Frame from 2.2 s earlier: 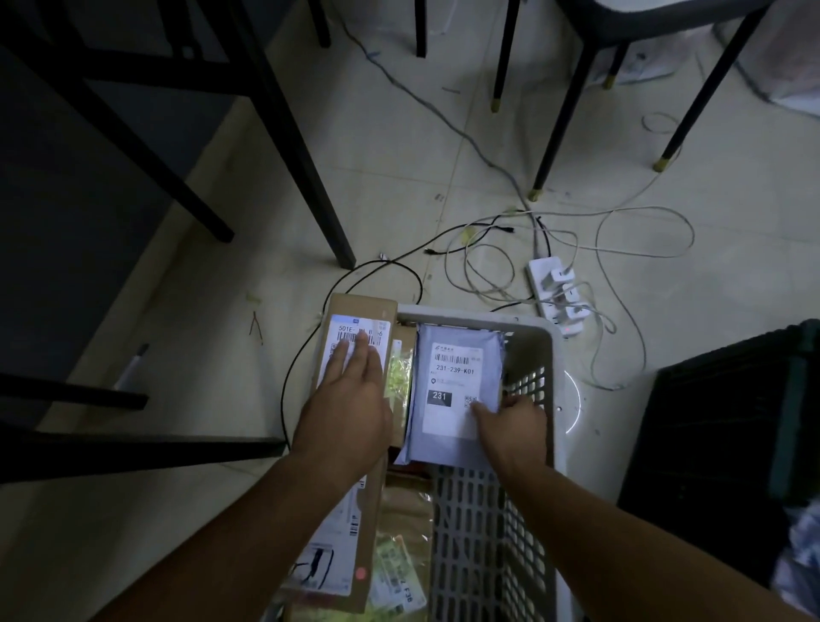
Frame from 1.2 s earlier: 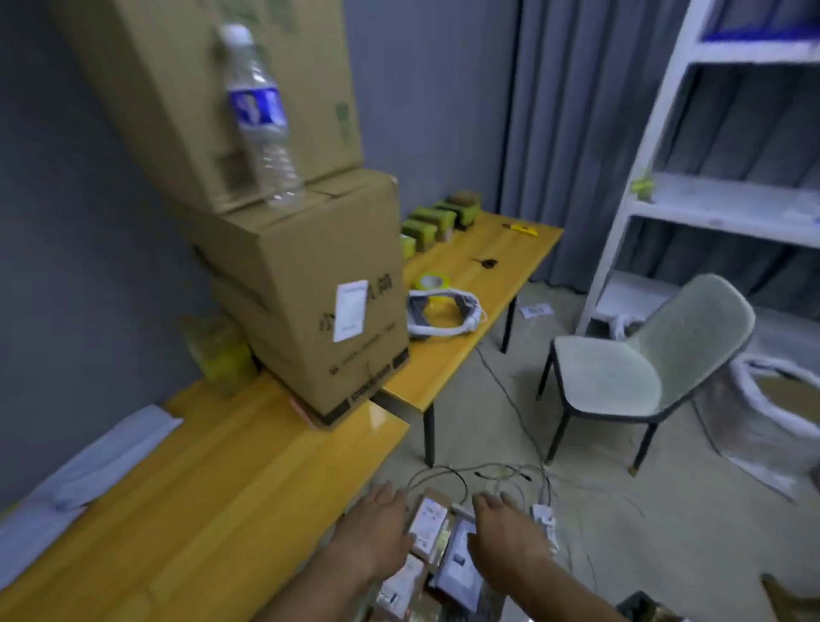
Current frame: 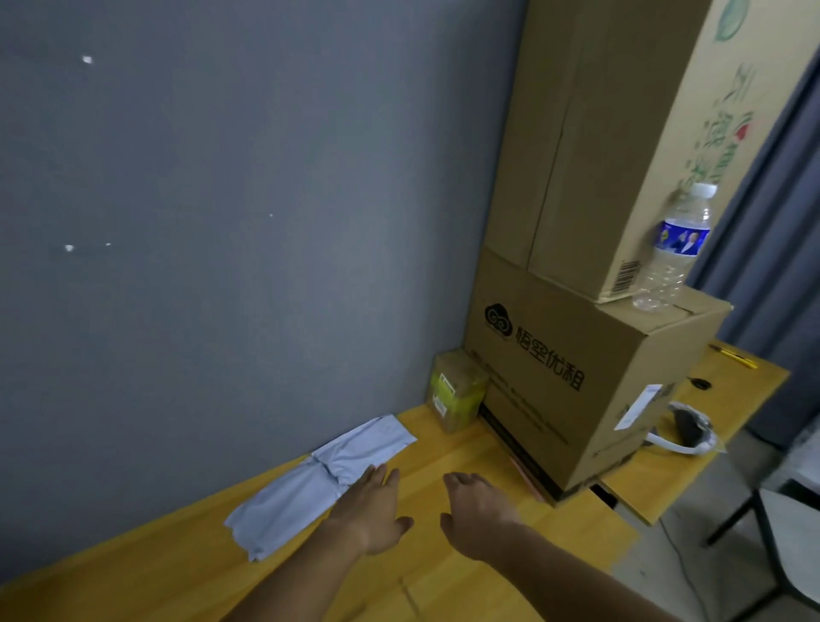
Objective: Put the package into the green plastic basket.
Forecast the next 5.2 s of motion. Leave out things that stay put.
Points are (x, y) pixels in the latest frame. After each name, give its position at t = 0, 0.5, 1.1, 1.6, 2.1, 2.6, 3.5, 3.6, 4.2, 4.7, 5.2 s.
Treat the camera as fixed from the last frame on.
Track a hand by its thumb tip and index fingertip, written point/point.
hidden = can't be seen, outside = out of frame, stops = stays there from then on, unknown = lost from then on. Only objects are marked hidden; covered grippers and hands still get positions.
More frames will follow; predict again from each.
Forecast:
small cardboard box with yellow tape: (456, 389) (456, 389) (463, 388) (452, 393) (417, 404) (416, 376) (630, 503) (663, 524) (723, 523) (700, 472) outside
left hand: (413, 513)/(395, 458) (463, 406)/(449, 378) (472, 385)/(454, 352) (464, 379)/(439, 352) (436, 357)/(404, 355) (372, 338)/(355, 309) (705, 552)/(724, 416) (745, 561)/(785, 436) outside/(687, 299) (703, 584)/(654, 488) outside
right hand: (441, 507)/(448, 466) (487, 425)/(488, 410) (479, 416)/(482, 403) (470, 411)/(481, 391) (412, 418)/(468, 378) (429, 398)/(440, 381) (804, 594)/outside outside/(792, 444) outside outside outside

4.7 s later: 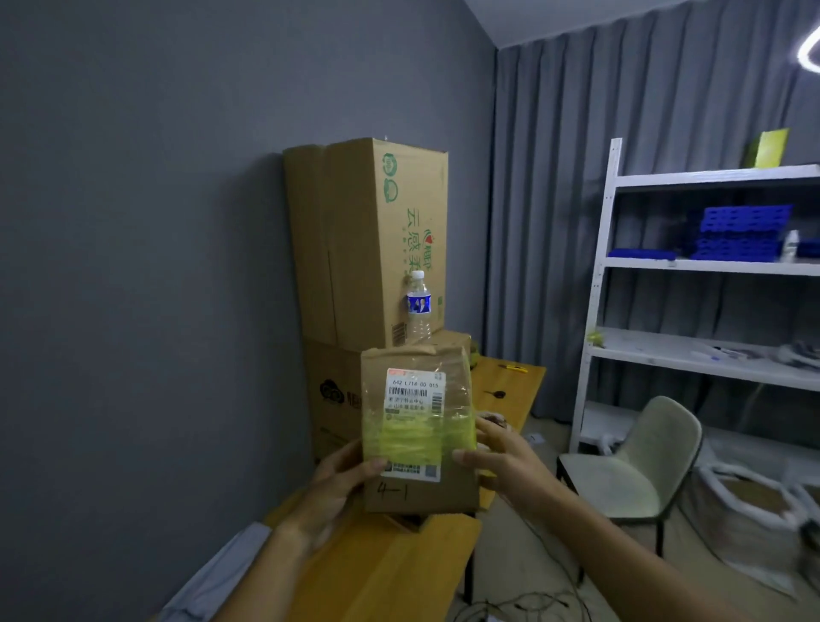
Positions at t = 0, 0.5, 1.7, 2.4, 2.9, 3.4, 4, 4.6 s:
small cardboard box with yellow tape: (418, 430) (522, 486) outside outside outside outside outside outside
left hand: (392, 469)/(391, 445) (491, 513)/(488, 479) outside outside outside outside outside outside
right hand: (451, 457)/(449, 418) (566, 522)/(553, 495) outside outside outside outside outside outside

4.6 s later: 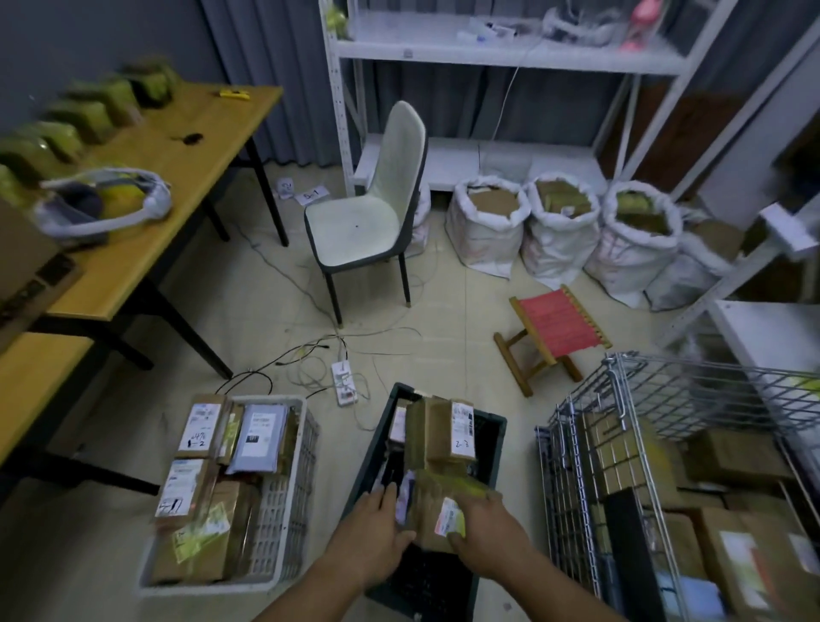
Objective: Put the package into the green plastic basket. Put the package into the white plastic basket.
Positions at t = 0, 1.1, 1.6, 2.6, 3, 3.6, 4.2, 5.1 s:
small cardboard box with yellow tape: (448, 512) (443, 486) stops
left hand: (418, 527)/(394, 477) (265, 540)/(238, 457) outside outside outside outside outside unknown
right hand: (452, 528)/(452, 492) (324, 530)/(339, 485) outside outside outside outside outside outside

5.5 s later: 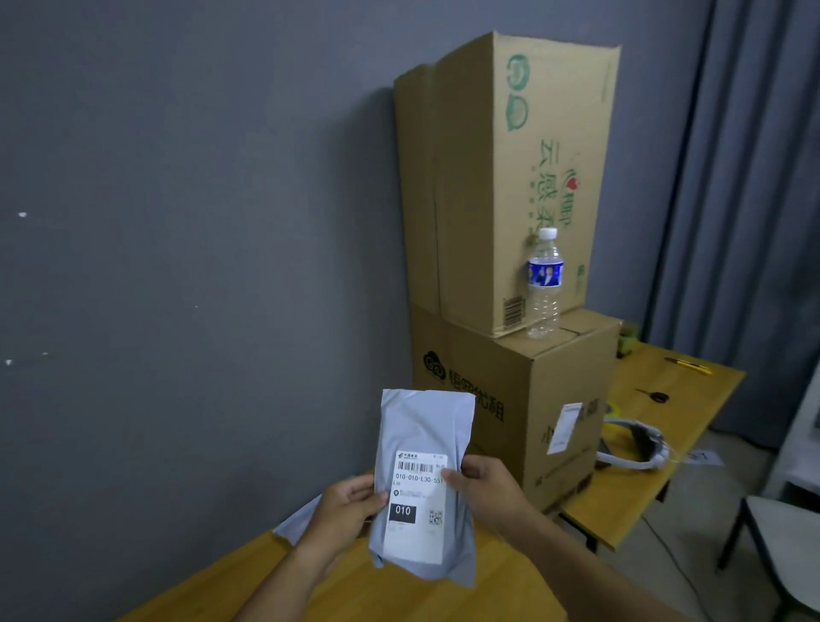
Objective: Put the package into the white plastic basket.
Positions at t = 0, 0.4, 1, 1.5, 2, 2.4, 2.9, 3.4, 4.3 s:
grey mailer bag labelled 010: (424, 485) (502, 497) outside outside outside outside outside outside outside
left hand: (387, 500)/(393, 491) (461, 505)/(467, 483) outside outside outside outside outside outside/(622, 612) (330, 542)/(318, 525)
right hand: (444, 472)/(440, 483) (516, 497)/(516, 497) outside outside outside outside outside outside/(684, 612) (375, 528)/(378, 509)

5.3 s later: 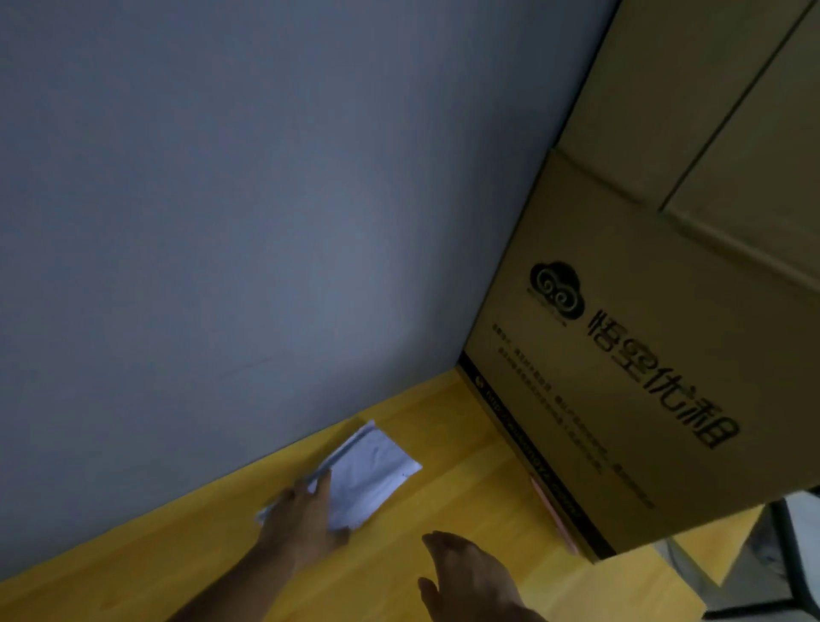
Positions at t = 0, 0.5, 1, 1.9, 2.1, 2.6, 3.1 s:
grey mailer bag labelled 010: (352, 478) (469, 433) outside outside outside outside outside
left hand: (355, 526)/(324, 463) (479, 575)/(449, 523) outside/(741, 508) outside outside outside outside
right hand: (415, 572)/(421, 520) (362, 539)/(376, 513) outside outside outside outside outside

